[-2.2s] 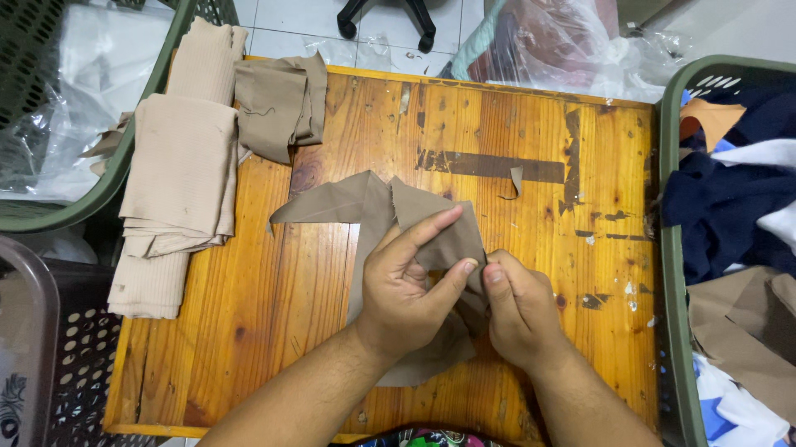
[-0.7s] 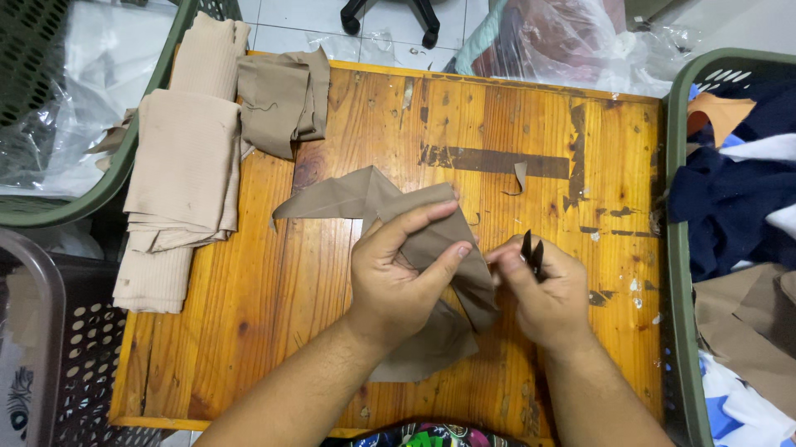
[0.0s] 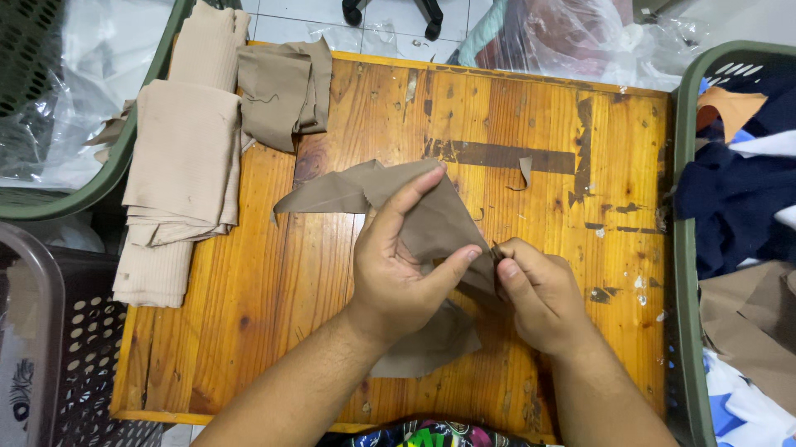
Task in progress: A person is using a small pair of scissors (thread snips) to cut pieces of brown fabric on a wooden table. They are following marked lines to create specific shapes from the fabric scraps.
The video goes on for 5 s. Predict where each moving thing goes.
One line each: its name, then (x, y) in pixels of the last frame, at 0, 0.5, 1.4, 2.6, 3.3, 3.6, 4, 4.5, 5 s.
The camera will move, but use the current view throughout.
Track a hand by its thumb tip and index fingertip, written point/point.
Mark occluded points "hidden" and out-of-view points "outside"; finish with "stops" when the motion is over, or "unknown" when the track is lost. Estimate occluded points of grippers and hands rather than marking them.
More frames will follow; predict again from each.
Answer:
brown fabric piece: (430, 226) (434, 229) (434, 239) stops
left hand: (475, 247)/(437, 174) (475, 247)/(444, 176) (464, 235)/(465, 204) (480, 241)/(462, 197) (474, 242)/(452, 192) (471, 239)/(450, 188) (478, 241)/(453, 191) stops

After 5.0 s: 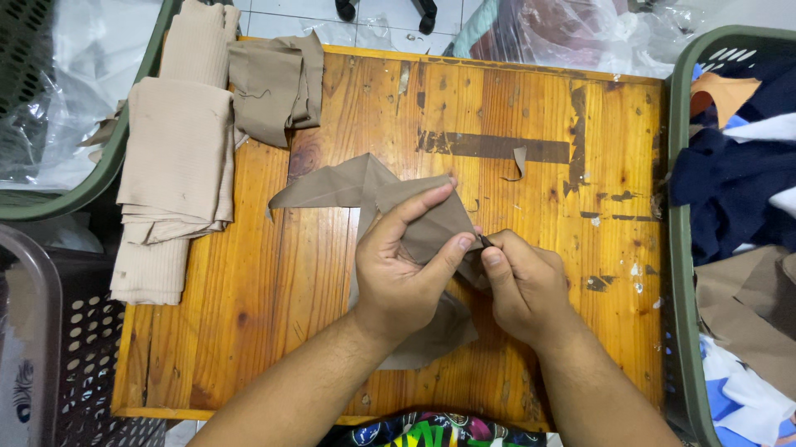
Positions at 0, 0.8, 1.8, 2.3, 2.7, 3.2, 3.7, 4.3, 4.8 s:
brown fabric piece: (430, 227) (435, 235) (436, 238) (434, 237) (431, 235) (436, 235) (435, 234) (440, 243) (428, 243)
left hand: (466, 231)/(442, 184) (475, 238)/(450, 195) (470, 237)/(452, 205) (464, 233)/(454, 201) (460, 231)/(452, 197) (464, 231)/(455, 197) (464, 231)/(455, 197) (470, 238)/(465, 211) (461, 232)/(461, 217)

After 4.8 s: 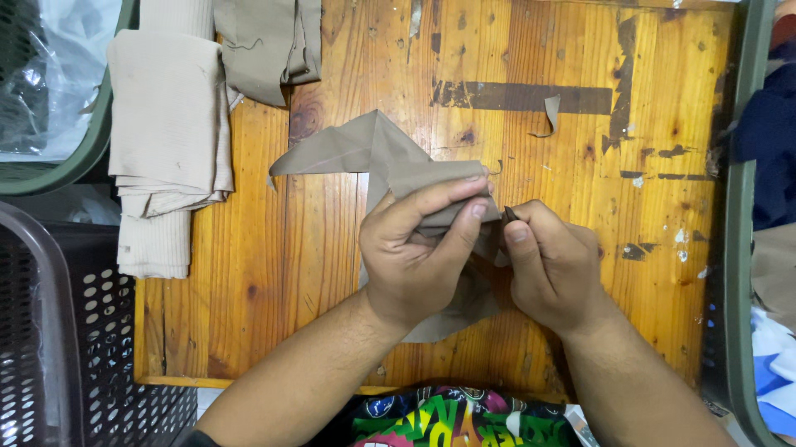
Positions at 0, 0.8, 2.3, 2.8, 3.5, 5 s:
brown fabric piece: (440, 217) (446, 212) (452, 221) (453, 219) (468, 223) (447, 207)
black thread snips: (509, 216) (508, 214) (512, 218) (515, 217) (568, 217) (522, 226)
left hand: (479, 204)/(479, 186) (485, 208)/(475, 174) (494, 218)/(488, 186) (493, 218)/(483, 180) (503, 224)/(510, 195) (486, 204)/(479, 170)
right hand: (515, 228)/(503, 242) (512, 226)/(502, 235) (515, 235)/(504, 245) (517, 230)/(508, 249) (524, 216)/(528, 214) (517, 242)/(513, 233)

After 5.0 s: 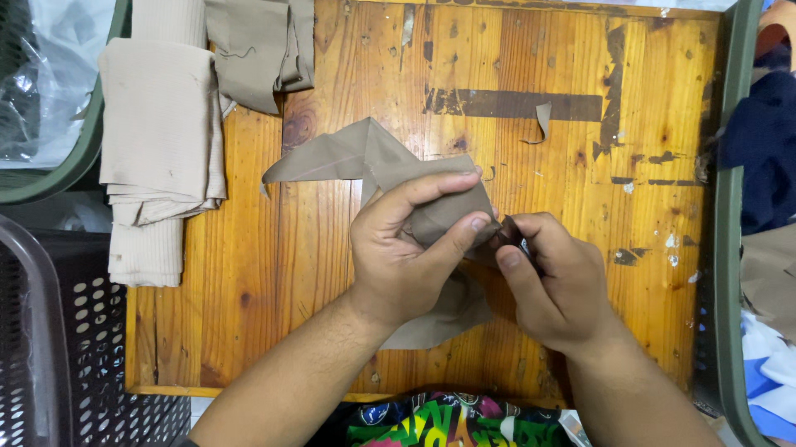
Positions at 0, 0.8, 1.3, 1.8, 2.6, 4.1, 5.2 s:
brown fabric piece: (438, 217) (443, 229) (441, 230) (448, 237) (449, 243) (442, 220) (441, 222)
left hand: (477, 214)/(469, 180) (487, 219)/(480, 198) (485, 221)/(478, 197) (494, 231)/(488, 204) (495, 239)/(492, 211) (482, 221)/(462, 181) (477, 224)/(462, 180)
right hand: (509, 250)/(505, 241) (506, 243)/(502, 246) (504, 245)/(496, 244) (509, 245)/(503, 242) (514, 248)/(510, 250) (513, 249)/(498, 237) (507, 253)/(498, 257)

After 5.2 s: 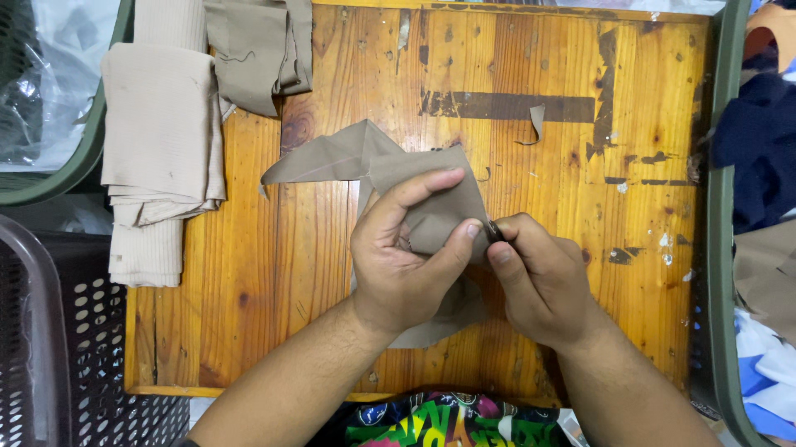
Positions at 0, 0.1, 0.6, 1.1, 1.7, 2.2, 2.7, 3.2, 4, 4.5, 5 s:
brown fabric piece: (434, 219) (433, 216) (440, 227) (441, 226) (447, 232) (452, 237) (454, 229) (429, 206) stops
black thread snips: (494, 233) (494, 234) (502, 230) (500, 230) (503, 229) (509, 229) (536, 232) (512, 222) (496, 229) stops
left hand: (469, 220)/(455, 177) (468, 218)/(451, 175) (479, 225)/(465, 187) (479, 225)/(465, 188) (486, 230)/(473, 199) (492, 236)/(479, 204) (473, 234)/(480, 192) (472, 215)/(434, 155) (475, 223)/(427, 147) stops
right hand: (499, 249)/(492, 254) (501, 248)/(491, 256) (503, 246)/(492, 241) (501, 247)/(494, 247) (508, 244)/(497, 241) (514, 242)/(506, 250) (502, 229)/(511, 226) (517, 237)/(495, 224) (504, 245)/(489, 240) (502, 247)/(486, 234) (502, 246)/(487, 241)

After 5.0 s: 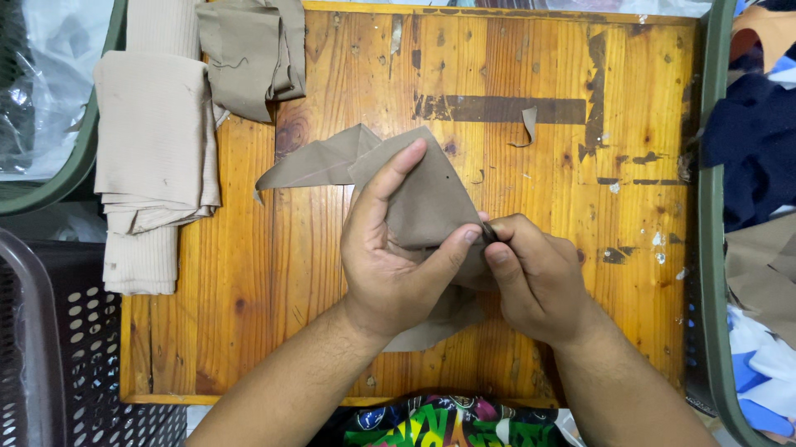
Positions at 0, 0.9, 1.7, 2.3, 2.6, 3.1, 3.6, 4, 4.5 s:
brown fabric piece: (423, 209) (424, 212) (431, 214) (441, 224) (437, 224) (445, 235) (440, 231) (450, 249) (452, 236)
black thread snips: (489, 233) (490, 231) (494, 233) (501, 233) (509, 235) (537, 226) (517, 223) (517, 220) (543, 210)
left hand: (469, 227)/(417, 150) (468, 232)/(416, 157) (479, 237)/(423, 155) (493, 244)/(445, 168) (486, 238)/(440, 165) (477, 230)/(481, 196) (474, 223)/(473, 192) (490, 244)/(493, 209) (481, 255)/(499, 150)
right hand: (496, 249)/(481, 243) (496, 247)/(481, 237) (500, 247)/(491, 255) (509, 246)/(494, 254) (522, 232)/(504, 249) (500, 222)/(512, 204) (528, 233)/(499, 215) (530, 231)/(513, 217) (501, 221)/(514, 208)

